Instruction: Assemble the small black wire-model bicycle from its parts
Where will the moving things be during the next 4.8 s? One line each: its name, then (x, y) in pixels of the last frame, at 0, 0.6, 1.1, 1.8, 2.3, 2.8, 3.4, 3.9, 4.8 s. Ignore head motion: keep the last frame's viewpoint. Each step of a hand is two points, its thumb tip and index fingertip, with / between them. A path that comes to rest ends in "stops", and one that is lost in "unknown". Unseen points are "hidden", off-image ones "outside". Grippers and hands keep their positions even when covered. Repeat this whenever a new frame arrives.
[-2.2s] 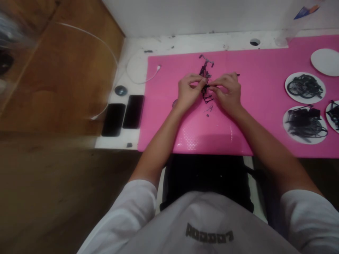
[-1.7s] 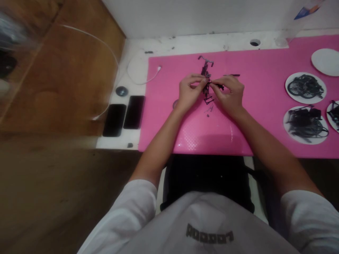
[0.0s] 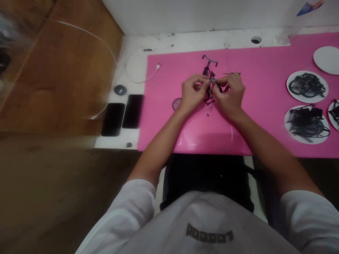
black model bicycle: (209, 80) (209, 80) (208, 79) (208, 79) (208, 79) (207, 79) (201, 75) (197, 73) (202, 76)
small silver crank gear: (213, 80) (213, 80) (214, 83) (211, 108) (211, 108) (211, 108) (211, 108) (209, 102) (214, 77)
left hand: (211, 80)/(209, 84) (212, 79)/(208, 78) (211, 77)/(207, 75) (212, 77)/(208, 76) (211, 76)/(206, 76) (210, 76)/(206, 76) (203, 70)/(200, 69) (199, 73)/(197, 73) (206, 78)/(202, 80)
right hand: (213, 81)/(213, 83) (211, 83)/(210, 82) (213, 81)/(213, 78) (212, 81)/(212, 79) (213, 80)/(213, 79) (209, 84)/(208, 85) (207, 92)/(212, 93) (206, 104)/(211, 103) (215, 83)/(211, 80)

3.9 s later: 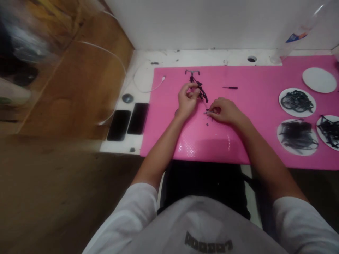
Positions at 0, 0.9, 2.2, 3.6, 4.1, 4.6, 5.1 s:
black model bicycle: (198, 87) (203, 90) (206, 94) (209, 90) stops
small silver crank gear: (208, 113) (213, 92) (213, 96) hidden hidden hidden hidden
left hand: (201, 87)/(198, 86) (206, 93)/(203, 93) (210, 95)/(206, 95) (205, 94)/(207, 91) (209, 95)/(207, 91) (206, 92)/(204, 92) (205, 93)/(204, 91)
right hand: (206, 114)/(210, 113) (214, 96)/(211, 93) (213, 96)/(211, 97) (206, 102)/(208, 92) (215, 97)/(210, 91) (231, 91)/(230, 84) (229, 89)/(229, 92)

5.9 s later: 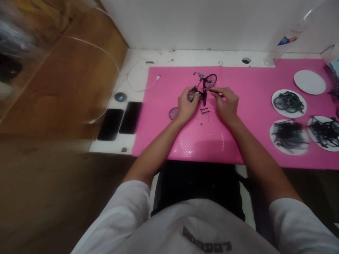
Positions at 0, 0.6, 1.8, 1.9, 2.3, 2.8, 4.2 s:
small black screwdriver: (216, 92) (215, 95) (213, 95) (214, 96) (211, 95) (211, 95) (208, 95)
left hand: (200, 91)/(198, 89) (202, 92)/(200, 90) (204, 93)/(202, 91) stops
right hand: (212, 91)/(208, 89) (212, 93)/(206, 92) (210, 93)/(207, 96) (210, 93)/(208, 100) (210, 94)/(209, 93) (212, 92)/(211, 97) (207, 95)/(207, 96)

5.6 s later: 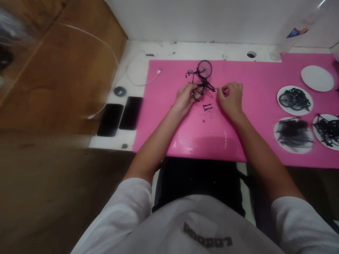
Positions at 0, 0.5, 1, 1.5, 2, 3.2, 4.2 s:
left hand: (201, 80)/(202, 84) (203, 85)/(202, 84) (205, 90)/(201, 86) (208, 90)/(201, 87) stops
right hand: (217, 85)/(221, 93) (222, 83)/(218, 88) (210, 90)/(212, 95) (210, 90)/(212, 95) (209, 91)/(212, 96) (212, 88)/(213, 86) (208, 92)/(214, 81)

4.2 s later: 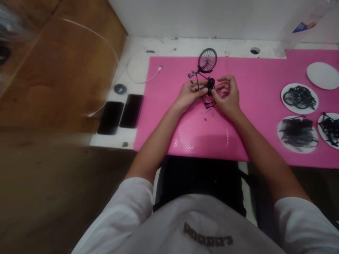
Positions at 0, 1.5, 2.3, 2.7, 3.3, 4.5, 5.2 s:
black model bicycle: (205, 81) (201, 79) (203, 78) (197, 73) (179, 107) (191, 124) (193, 121)
small black screwdriver: (221, 88) hidden (225, 100) (229, 96) (243, 106) (227, 136) (225, 137)
left hand: (211, 89)/(206, 83) (205, 81)/(203, 78) (208, 85)/(205, 78) (204, 83)/(201, 76) (186, 117)/(182, 107) (195, 133)/(196, 121) (195, 129)/(195, 120)

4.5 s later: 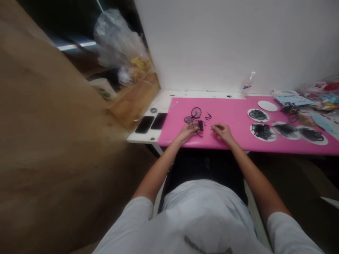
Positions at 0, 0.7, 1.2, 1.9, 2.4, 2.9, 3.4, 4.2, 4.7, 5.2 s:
small black screwdriver: (218, 126) (217, 128) (214, 130) (213, 131) (213, 131) (215, 128) (214, 129) (210, 134) stops
right hand: (212, 126)/(212, 127) (211, 128)/(212, 129) (208, 131)/(208, 131) (208, 132)/(208, 132) (208, 131)/(208, 133) (212, 126)/(209, 126) (208, 128)/(208, 128) (202, 136)/(204, 135) stops

